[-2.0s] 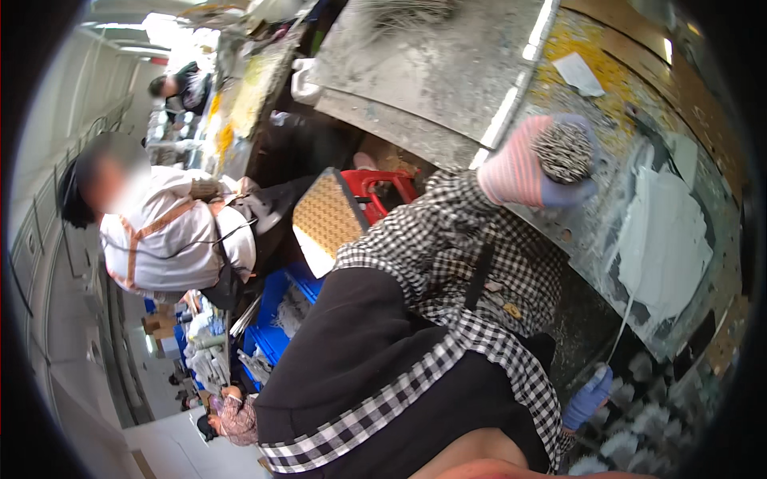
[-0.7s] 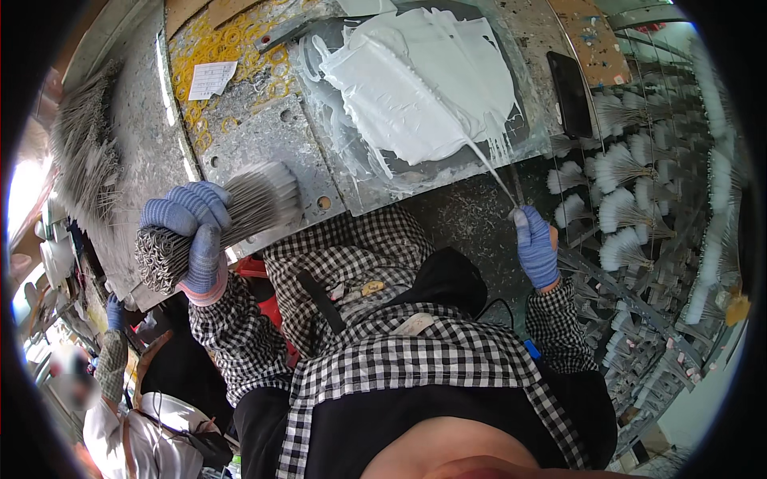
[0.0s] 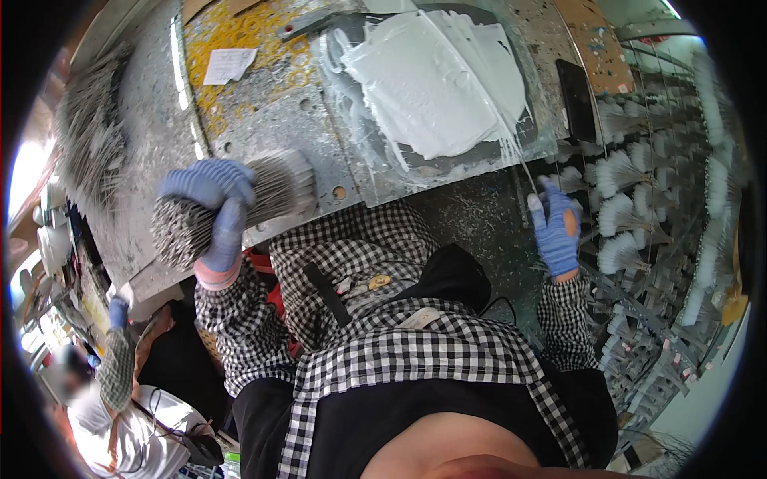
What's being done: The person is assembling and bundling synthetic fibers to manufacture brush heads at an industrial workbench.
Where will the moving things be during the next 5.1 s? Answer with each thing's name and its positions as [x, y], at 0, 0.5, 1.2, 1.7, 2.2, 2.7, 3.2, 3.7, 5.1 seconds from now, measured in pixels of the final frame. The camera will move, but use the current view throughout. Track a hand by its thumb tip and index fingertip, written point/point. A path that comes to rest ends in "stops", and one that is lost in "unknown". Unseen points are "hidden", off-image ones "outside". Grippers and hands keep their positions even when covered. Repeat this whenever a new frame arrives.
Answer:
bundle of thin wire-stem brushes: [242, 201] [249, 170] [261, 130] [303, 162] [313, 116] [350, 104] [448, 41] [442, 50] [451, 53]
left hand: [241, 200]/[212, 201] [281, 159]/[265, 134] [299, 105]/[291, 90] [295, 139]/[280, 73] [284, 128]/[291, 98] [335, 97]/[360, 67] [495, 12]/[480, 2] outside [518, 35]/[511, 25]
right hand: [537, 193]/[544, 183] [141, 267]/[93, 208] [263, 171]/[205, 62] [273, 151]/[256, 108] [269, 160]/[260, 134] [286, 147]/[283, 110] [422, 42]/[434, 19] [412, 49]/[431, 21] [409, 55]/[440, 15]

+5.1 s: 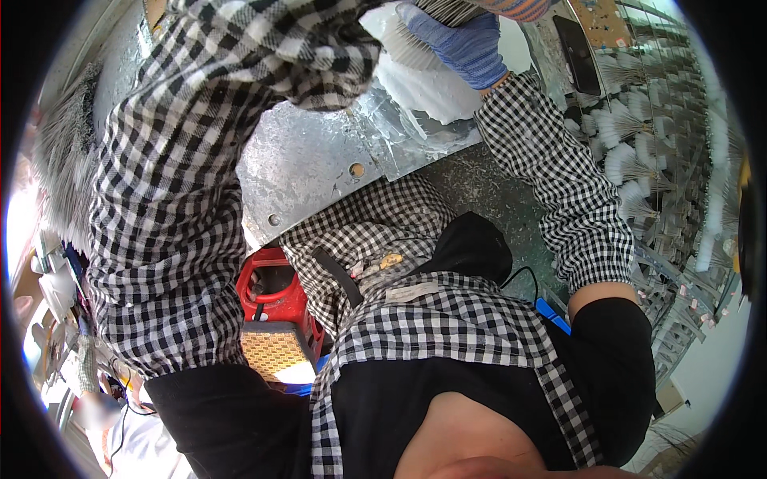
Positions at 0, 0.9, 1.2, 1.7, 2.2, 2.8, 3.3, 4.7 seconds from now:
bundle of thin wire-stem brushes: [434, 22] [474, 16] [325, 108] [211, 118] [144, 108] [238, 131] [228, 143] [278, 119]
yellow rubber band: hidden hidden hidden hidden [183, 30] [278, 62] hidden hidden
left hand: outside [510, 48]/outside [331, 111]/[321, 85] [238, 134]/[217, 109] [173, 65]/[163, 71] [280, 121]/[259, 92] [309, 88]/[295, 51] [278, 136]/[291, 106]
right hand: [391, 29]/outside [370, 57]/[371, 11] [313, 71]/[296, 48] [252, 15]/[255, 6] [204, 10]/[183, 46] [207, 61]/[215, 5] [157, 103]/[86, 78] [435, 75]/[420, 60]

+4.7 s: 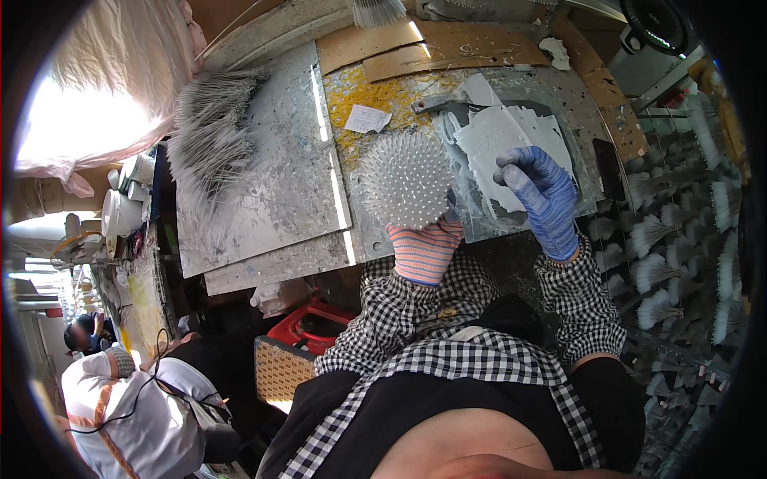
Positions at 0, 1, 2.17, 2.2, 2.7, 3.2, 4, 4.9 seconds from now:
bundle of thin wire-stem brushes: [406, 180] [379, 184] [482, 158] [482, 157] [523, 151] [528, 149] [478, 154] [474, 152]
yellow rubber band: hidden [325, 142] hidden hidden [556, 161] [554, 155] hidden hidden
left hand: [403, 191]/[417, 174] [351, 177]/[377, 152] [501, 134]/[499, 110] [507, 136]/[506, 111] [522, 167]/[528, 140] [527, 160]/[536, 131] [507, 92]/[500, 82] [513, 80]/[499, 70]
right hand: [508, 173]/[501, 163] [505, 169]/[498, 159] [501, 181]/[496, 162] [503, 178]/[499, 158] [508, 165]/[506, 142] [504, 163]/[504, 138] [503, 156]/[504, 147] [498, 149]/[511, 132]

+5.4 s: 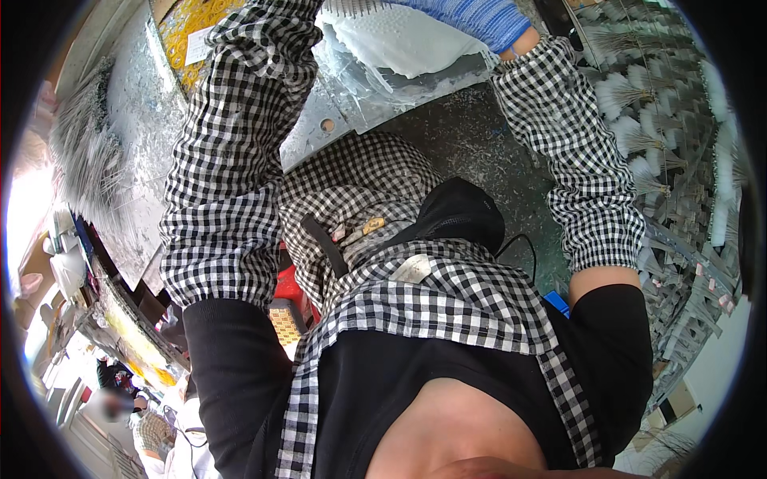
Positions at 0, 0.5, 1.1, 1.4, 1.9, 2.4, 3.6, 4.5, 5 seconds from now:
bundle of thin wire-stem brushes: [352, 6] hidden hidden hidden hidden hidden outside [253, 81] [259, 79]
left hand: outside outside outside outside outside outside outside [281, 105]/[283, 79] [215, 124]/[239, 84]
right hand: outside outside outside [384, 9]/outside [392, 15]/[399, 5] [396, 0]/outside [408, 14]/outside [407, 61]/[408, 51] [412, 73]/[411, 61]

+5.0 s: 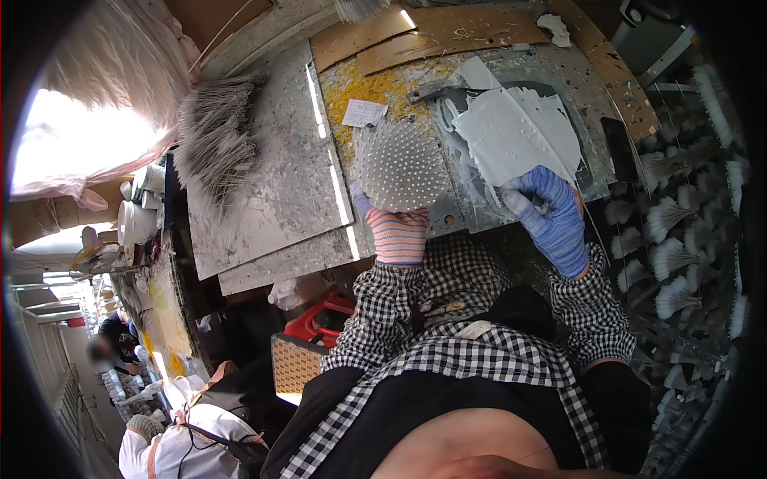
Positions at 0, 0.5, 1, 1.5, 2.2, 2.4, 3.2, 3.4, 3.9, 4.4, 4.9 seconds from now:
bundle of thin wire-stem brushes: [400, 168] [352, 148] [407, 129] [463, 138] [518, 129] [521, 129] [350, 180] [253, 138] [229, 130] [222, 114] [219, 103]
yellow rubber band: hidden [280, 164] [362, 72] [451, 94] [546, 135] [549, 135] [309, 142] [220, 115] [202, 104] [188, 104] [181, 93]
long metal hanging wire: hidden hidden hidden hidden hidden hidden outside outside outside [259, 22] outside
banded bundle of wire-stem brushes: [360, 8] [360, 8] [360, 8] [360, 8] [360, 8] [360, 8] [360, 8] [360, 8] [360, 8] [360, 8] outside
left hand: [359, 187]/[384, 165] [335, 160]/[333, 133] [421, 114]/[423, 101] [488, 100]/[470, 80] [526, 139]/[535, 113] [519, 143]/[533, 110] [346, 151]/[356, 140] [259, 117]/[255, 112] [238, 109]/[229, 102] [223, 89]/[204, 91] [207, 83]/[202, 82]
right hand: [508, 198]/[509, 190] [509, 194]/[511, 185] [463, 177]/[463, 163] [486, 160]/[490, 143] [499, 158]/[511, 142] [503, 162]/[512, 147] [329, 60]/[312, 42] [241, 29]/[219, 16] [238, 66]/[239, 58] [275, 2]/outside outside

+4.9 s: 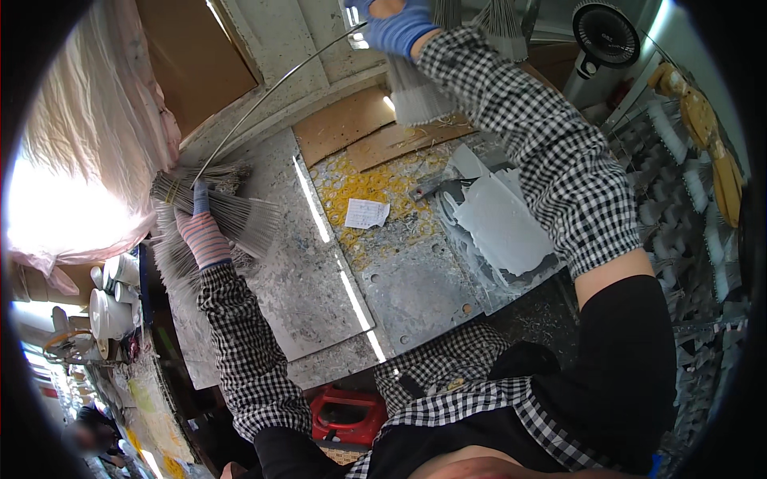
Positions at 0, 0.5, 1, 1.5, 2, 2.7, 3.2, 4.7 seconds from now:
bundle of thin wire-stem brushes: [216, 210] [213, 187] [198, 197] [202, 203] [248, 140] [387, 79] [382, 68] [382, 68]
yellow rubber band: [173, 192] [166, 178] [170, 187] [176, 190] [228, 116] hidden hidden hidden
long metal hanging wire: [306, 62] [251, 123] [251, 123] [251, 123] [251, 123] hidden hidden hidden
banded bundle of wire-stem brushes: [416, 78] [449, 53] [455, 48] [455, 51] [461, 57] [459, 65] [444, 65] [444, 65]
left hand: [201, 184]/[193, 181] [197, 162]/[186, 164] [195, 171]/[174, 185] [200, 179]/[168, 192] [264, 119]/[223, 118] [395, 30]/[349, 4] [300, 267]/[285, 217] [224, 286]/[212, 254]
right hand: [357, 27]/[357, 5] [419, 4]/outside [428, 5]/outside [428, 6]/outside [423, 9]/outside [438, 6]/outside [383, 72]/[360, 50] [214, 252]/[210, 242]

